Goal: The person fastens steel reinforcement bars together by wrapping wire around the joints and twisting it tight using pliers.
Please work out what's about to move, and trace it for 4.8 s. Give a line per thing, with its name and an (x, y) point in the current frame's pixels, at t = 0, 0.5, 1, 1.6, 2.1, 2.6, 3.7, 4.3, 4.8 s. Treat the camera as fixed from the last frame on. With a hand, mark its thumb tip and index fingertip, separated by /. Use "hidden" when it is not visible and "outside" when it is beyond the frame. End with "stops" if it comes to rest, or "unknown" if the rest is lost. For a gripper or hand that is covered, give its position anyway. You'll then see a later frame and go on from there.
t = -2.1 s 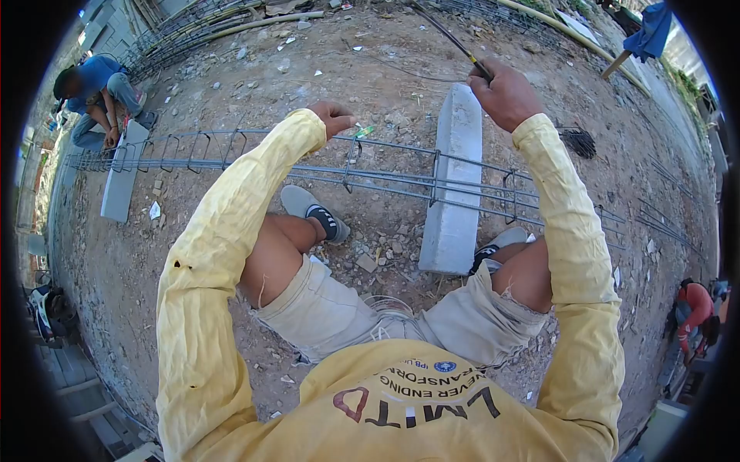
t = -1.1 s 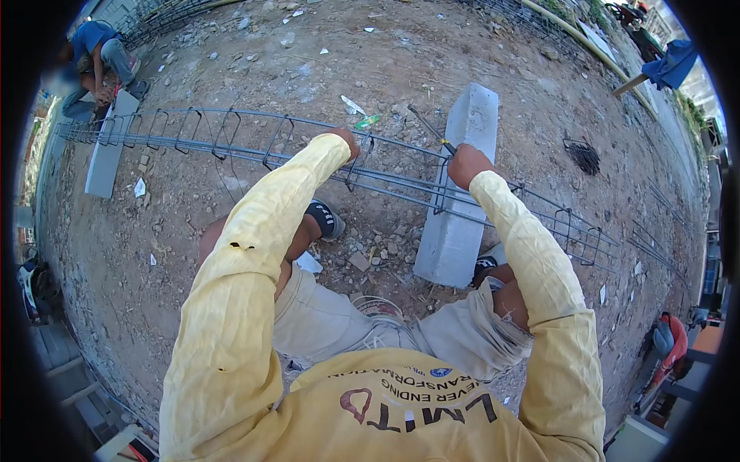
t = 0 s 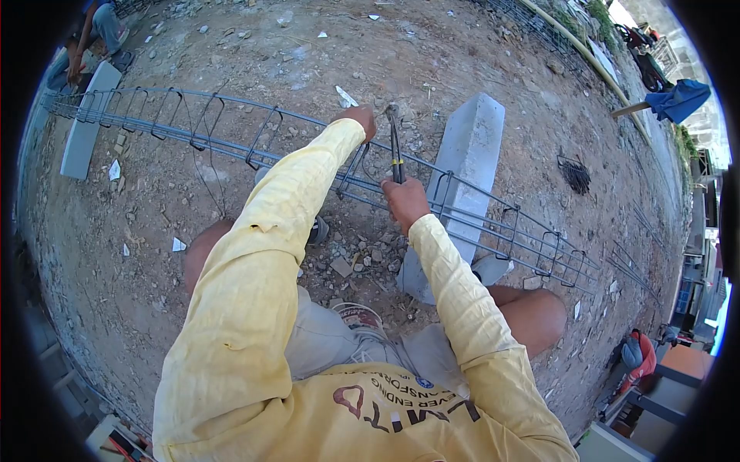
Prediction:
black pliers with yellow bands: (397, 156) (417, 126) (421, 122) (412, 109) (392, 126) (410, 120) (405, 119) (408, 122) (408, 124)
left hand: (371, 123)/(362, 125) (369, 119)/(363, 122) (366, 126)/(360, 121) (363, 125)/(359, 119) (360, 124)/(356, 121) (360, 129)/(355, 123) (350, 149)/(352, 137) (353, 134)/(354, 131) (350, 139)/(348, 140)
right hand: (384, 182)/(384, 188) (392, 145)/(392, 149) (396, 139)/(396, 143) (386, 121)/(386, 124) (376, 148)/(372, 152) (392, 119)/(386, 119) (390, 117)/(384, 120) (391, 123)/(383, 125) (394, 123)/(378, 125)

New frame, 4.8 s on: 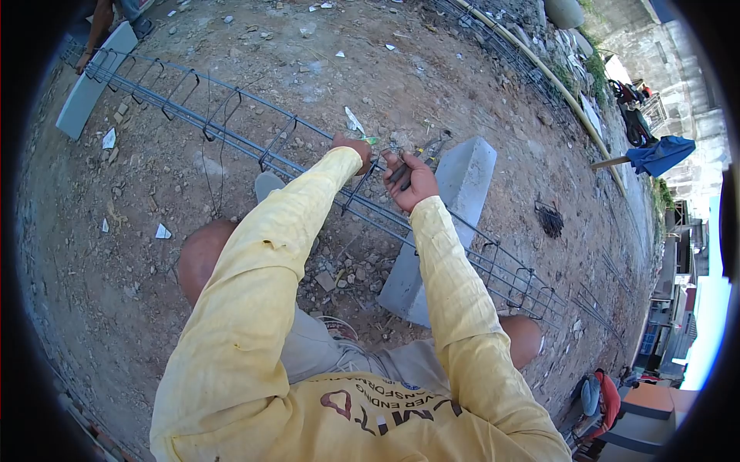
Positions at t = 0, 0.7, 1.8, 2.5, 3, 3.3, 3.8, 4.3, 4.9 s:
black pliers with yellow bands: (421, 156) (426, 125) (395, 167) (440, 169) (423, 145) (416, 146) (414, 151) (411, 170) (405, 158)
thin tie wire: (380, 151) (389, 157) (397, 224) (393, 172) (381, 161) (374, 162) (403, 215) (386, 90) (369, 160)
left hand: (361, 161)/(358, 161) (374, 166)/(373, 163) (376, 162)/(372, 157) (373, 170)/(369, 159) (373, 170)/(365, 154) (373, 170)/(366, 156) stops
right hand: (408, 153)/(394, 152) (407, 135)/(401, 141) (381, 192)/(386, 199) (441, 188)/(442, 178) (455, 158)/(429, 146) (447, 155)/(420, 147) (435, 153)/(433, 150) (421, 195)/(433, 188) (410, 161)/(441, 167)

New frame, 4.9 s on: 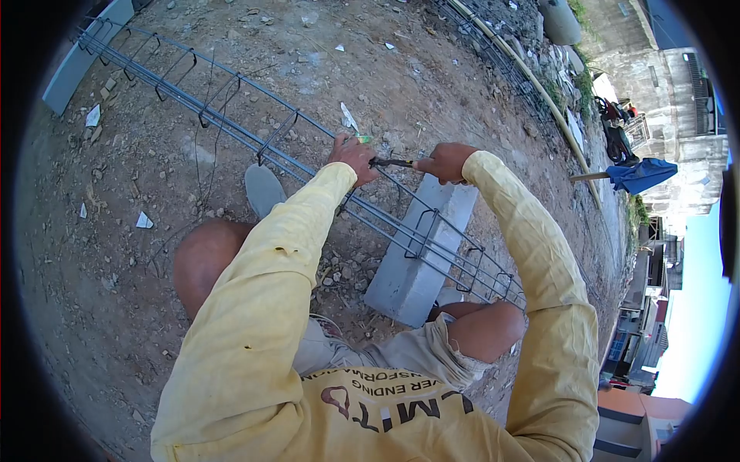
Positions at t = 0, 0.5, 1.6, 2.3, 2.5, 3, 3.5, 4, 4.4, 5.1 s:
black pliers with yellow bands: (410, 164) (415, 162) (406, 148) (417, 171) (416, 175) (415, 169) (413, 162) (416, 162) (414, 155) (417, 168)
thin tie wire: (375, 163) (376, 163) (380, 163) (377, 162) (419, 100) (412, 113) (377, 161) stops
right hand: (416, 168)/(444, 176) (423, 183)/(442, 182) (415, 155)/(438, 139) (430, 188)/(446, 187) (431, 202)/(443, 193) (421, 183)/(444, 181) (426, 173)/(445, 170) (445, 168)/(439, 153) (431, 168)/(441, 146) (431, 180)/(446, 175)

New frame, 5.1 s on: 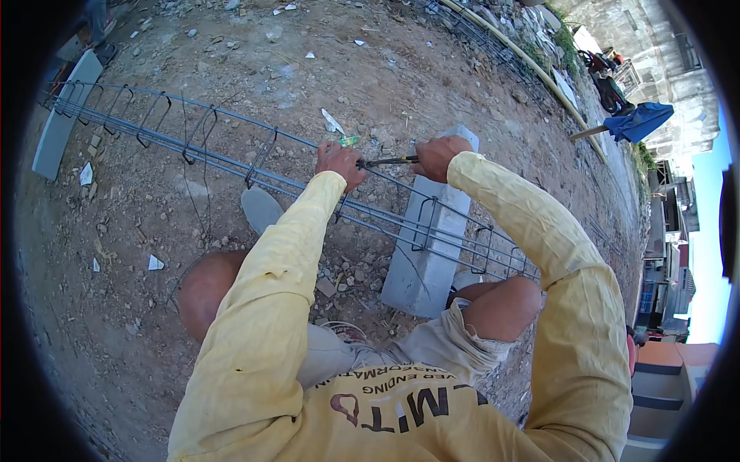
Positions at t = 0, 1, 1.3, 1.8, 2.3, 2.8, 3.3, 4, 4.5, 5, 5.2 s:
black pliers with yellow bands: (402, 161) (405, 166) (402, 158) (404, 156) (407, 168) (405, 169) (414, 173) (479, 180) (621, 185) (636, 241) (634, 240)
thin tie wire: (361, 164) (361, 163) (361, 162) (360, 162) (360, 164) (361, 164) (371, 160) (376, 103) (329, 94) (358, 160) (341, 161)
left hand: (361, 175)/(356, 162) (362, 174)/(355, 161) (363, 174)/(355, 161) (362, 174)/(356, 160) (361, 174)/(354, 159) (363, 174)/(357, 162) (369, 169)/(368, 149) (362, 138)/(352, 141) (345, 145)/(350, 152) (374, 161)/(364, 166) (346, 147)/(348, 155)
right hand: (419, 170)/(434, 162) (409, 157)/(428, 182) (412, 172)/(433, 166) (421, 169)/(421, 142) (417, 162)/(428, 188) (417, 188)/(439, 184) (424, 167)/(432, 186) (511, 185)/(511, 194) (611, 221)/(596, 221) (623, 265)/(611, 258) (622, 266)/(607, 263)

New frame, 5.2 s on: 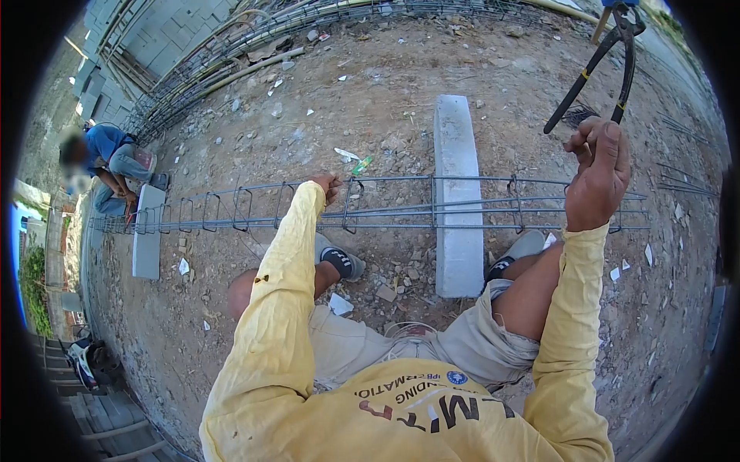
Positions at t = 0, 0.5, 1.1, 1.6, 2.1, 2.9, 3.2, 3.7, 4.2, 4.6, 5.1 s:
black pliers with yellow bands: (604, 75) (571, 73) (544, 71) (515, 71) (513, 74) (494, 83) (477, 89) (474, 90) (476, 104) (468, 104) (465, 108)
thin tie wire: (335, 185) (412, 152) (293, 135) (329, 183) (326, 186) (312, 145) (323, 191) (339, 158) (326, 175) (354, 181) (329, 140)
left hand: (334, 173)/(339, 178) (369, 166)/(360, 168) (350, 153)/(345, 157) (335, 168)/(337, 173) (370, 164)/(364, 166) (369, 171)/(363, 169) (330, 178)/(331, 180) (369, 171)/(366, 169) (328, 162)/(331, 164) (359, 178)/(359, 177) (338, 161)/(334, 160)
right hand: (613, 127)/(592, 138) (585, 119)/(565, 131) (563, 119)/(548, 137) (531, 123)/(522, 136) (524, 120)/(518, 141) (505, 129)/(506, 148) (493, 134)/(501, 156) (489, 135)/(496, 154) (491, 150)/(502, 166) (483, 152)/(493, 161) (482, 155)/(491, 161)

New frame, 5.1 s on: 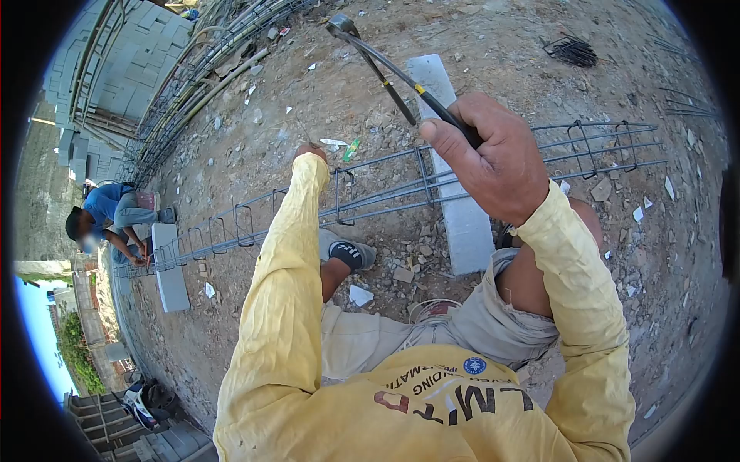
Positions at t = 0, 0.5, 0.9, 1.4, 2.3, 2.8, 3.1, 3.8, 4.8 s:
black pliers with yellow bands: (398, 79) (382, 79) (386, 78) (383, 84) (392, 78) (464, 20) (508, 55) (349, 238) (321, 241)
thin tie wire: (306, 136) (280, 136) (337, 131) (316, 162) (305, 110) (356, 173) (352, 210) (367, 288) (329, 276)
left hand: (322, 154)/(318, 154) (316, 175)/(316, 174) (342, 146)/(338, 145) (319, 154)/(318, 153) (323, 135)/(322, 133) (355, 171)/(363, 170) (355, 206)/(363, 207) (366, 305)/(373, 306) (332, 306)/(320, 281)
right hand: (433, 132)/(452, 134) (419, 135)/(440, 134) (422, 131)/(442, 132) (420, 139)/(440, 136) (428, 134)/(455, 137) (489, 110)/(483, 96) (463, 103)/(464, 95) (382, 271)/(369, 246) (356, 252)/(349, 245)

